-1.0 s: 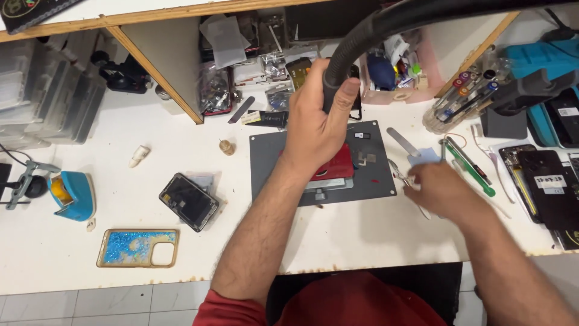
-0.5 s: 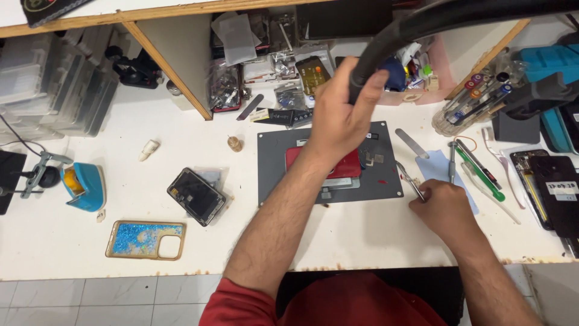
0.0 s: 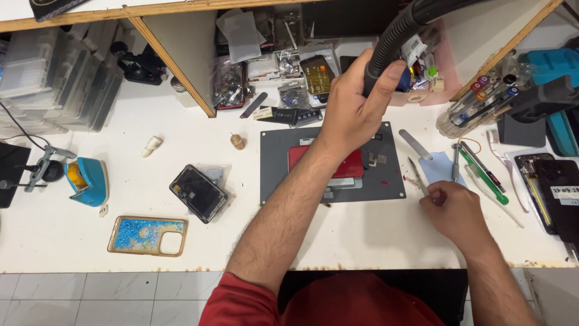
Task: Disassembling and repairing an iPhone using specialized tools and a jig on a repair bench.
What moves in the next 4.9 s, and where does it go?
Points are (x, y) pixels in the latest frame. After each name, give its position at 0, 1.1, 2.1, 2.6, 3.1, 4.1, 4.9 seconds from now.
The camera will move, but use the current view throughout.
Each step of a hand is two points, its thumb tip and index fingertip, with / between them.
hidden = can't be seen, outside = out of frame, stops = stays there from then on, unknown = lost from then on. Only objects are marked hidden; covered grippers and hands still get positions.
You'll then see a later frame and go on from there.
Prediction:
black hot air gun with ribbed hose: (374, 72) (320, 78) (312, 93) (314, 96) (317, 94) (326, 95) (324, 97)
silver metal craft knife: (420, 179) (376, 170) (356, 173) stops
left hand: (397, 69)/(390, 81) (339, 74)/(341, 84) (330, 93)/(327, 107) (332, 94)/(334, 106) (333, 90)/(342, 111) (342, 91)/(350, 114) (340, 91)/(350, 111)
right hand: (432, 203)/(428, 198) (387, 178)/(382, 170) (369, 176)/(364, 170) (367, 178)/(363, 172) stops

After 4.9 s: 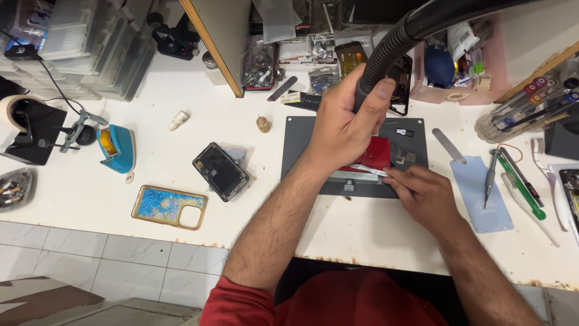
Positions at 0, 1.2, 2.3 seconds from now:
black hot air gun with ribbed hose: (365, 85) (354, 82) (358, 79)
left hand: (384, 80)/(392, 103) (374, 81)/(374, 94) (378, 77)/(380, 92)

